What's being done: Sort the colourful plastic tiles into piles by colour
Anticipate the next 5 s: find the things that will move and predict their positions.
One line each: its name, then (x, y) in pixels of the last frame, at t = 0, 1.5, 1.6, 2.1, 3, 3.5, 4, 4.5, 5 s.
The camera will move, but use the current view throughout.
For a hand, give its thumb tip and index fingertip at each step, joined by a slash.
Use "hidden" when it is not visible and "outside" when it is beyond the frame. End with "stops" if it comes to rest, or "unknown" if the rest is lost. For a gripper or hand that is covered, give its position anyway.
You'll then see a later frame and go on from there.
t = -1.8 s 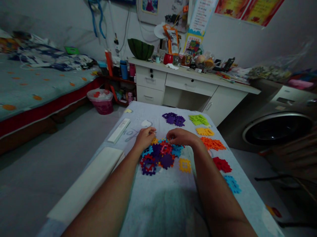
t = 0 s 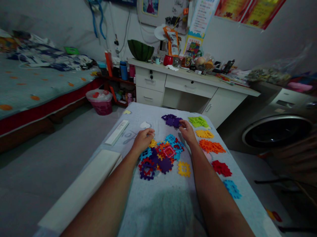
purple openwork tile: (147, 167) (147, 167) (148, 166) (155, 148) (179, 123) (178, 124) (178, 124) (178, 124) hidden
purple lattice tile: hidden hidden hidden hidden (153, 160) (153, 160) (153, 160) (153, 158) (165, 131)
right hand: (180, 128)/(179, 122) (158, 153)/(154, 153) (158, 153)/(154, 152) (160, 146)/(158, 145) (182, 125)/(180, 126) (183, 129)/(183, 131) (166, 148)/(164, 145) (155, 157)/(154, 148) (168, 130)/(169, 134)

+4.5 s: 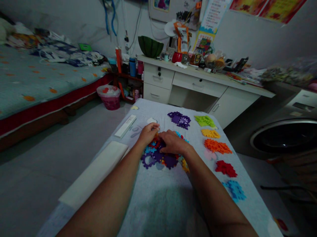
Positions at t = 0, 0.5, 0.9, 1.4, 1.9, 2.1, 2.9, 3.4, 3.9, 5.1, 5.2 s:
purple lattice tile: (158, 152) (172, 127) (180, 122) (181, 120) (183, 121) (183, 121) (183, 121) hidden hidden hidden hidden
solid purple tile: hidden (158, 155) (158, 155) (158, 155) (158, 155) (158, 155) (159, 152) (171, 133) (185, 124) (183, 122) (183, 122)
right hand: (161, 152)/(159, 143) (174, 127)/(175, 131) (183, 120)/(183, 126) (182, 123)/(183, 121) (180, 128)/(177, 126) (175, 138)/(172, 138) (160, 158)/(160, 146) (173, 140)/(170, 129) (186, 130)/(188, 120) (176, 139)/(175, 139) (174, 145)/(174, 145)

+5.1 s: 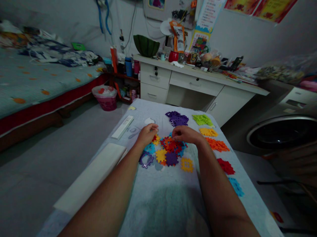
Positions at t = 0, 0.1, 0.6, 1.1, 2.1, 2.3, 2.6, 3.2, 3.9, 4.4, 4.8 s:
solid purple tile: (171, 159) (171, 159) (171, 160) (174, 125) (175, 120) (177, 120) hidden hidden hidden hidden hidden
purple tile with round hole: (146, 159) (146, 159) (146, 159) (146, 159) (146, 159) (146, 159) (146, 159) (146, 159) (148, 160) (181, 125) (176, 120)
left hand: (157, 130)/(158, 127) (157, 130)/(158, 127) (157, 129)/(158, 127) (157, 130)/(158, 127) (158, 132)/(160, 130) (159, 133)/(161, 131) (161, 135)/(163, 132) (161, 131)/(163, 128) (158, 130)/(158, 127) (161, 135)/(163, 132) (161, 136)/(163, 132)
right hand: (174, 139)/(173, 139) (172, 145)/(172, 144) (167, 155)/(166, 156) (175, 125)/(178, 126) (178, 119)/(177, 118) (182, 126)/(179, 126) (177, 137)/(173, 134) (163, 149)/(161, 144) (152, 167)/(149, 154) (180, 130)/(183, 122) (178, 119)/(183, 114)

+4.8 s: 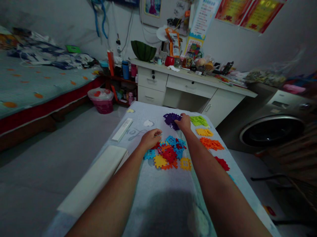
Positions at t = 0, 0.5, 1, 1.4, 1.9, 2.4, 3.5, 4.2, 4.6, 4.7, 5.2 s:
light blue openwork tile: (179, 150) (179, 150) (181, 153) (186, 149) (184, 152) (188, 152) (243, 184) (245, 193) (246, 197) (253, 204) (253, 204)
left hand: (160, 137)/(162, 134) (161, 137)/(163, 133) (165, 141)/(170, 141) (164, 140)/(166, 137) (160, 138)/(164, 136) (160, 139)/(164, 138) (165, 173)/(161, 147) (164, 170)/(161, 148) (164, 162)/(161, 148) (163, 160)/(161, 148) (162, 157)/(160, 148)
right hand: (176, 120)/(180, 116) (178, 130)/(177, 129) (182, 149)/(176, 142) (187, 151)/(184, 140) (183, 151)/(181, 145) (185, 150)/(184, 147) (232, 172)/(227, 168) (228, 177)/(227, 171) (224, 179)/(225, 172) (220, 173)/(219, 166) (187, 156)/(185, 153)

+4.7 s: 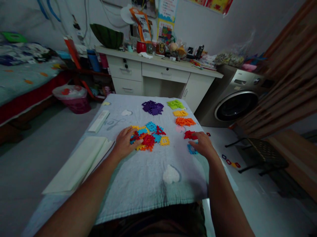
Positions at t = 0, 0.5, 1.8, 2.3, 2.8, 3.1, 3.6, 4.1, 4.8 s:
red openwork tile: (159, 130) (160, 131) (193, 134) stops
yellow square frame tile: (165, 141) (165, 141) (165, 141) (165, 140) (169, 138) (176, 123) (177, 112) (175, 113) (179, 113)
right hand: (190, 142)/(190, 137) (164, 134)/(163, 132) (199, 134)/(197, 134) (166, 148)/(164, 138) (171, 139)/(171, 139) (178, 122)/(177, 121) (180, 111)/(179, 109) (179, 110)/(178, 110) (147, 143)/(145, 135)

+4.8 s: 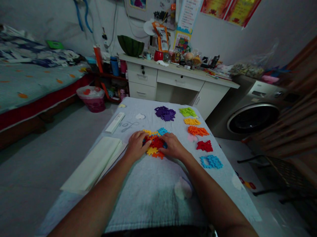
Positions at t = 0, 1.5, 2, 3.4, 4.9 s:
red square openwork tile: (158, 142) (206, 144) stops
orange plastic tile: hidden (156, 143) (156, 144) (198, 130) (199, 131)
solid light blue tile: (169, 145) (169, 145) (169, 145) (169, 145) (177, 139)
right hand: (159, 149)/(158, 141) (216, 143)/(213, 142) (162, 150)/(158, 138) (205, 129)/(203, 129) (181, 138)/(180, 138)

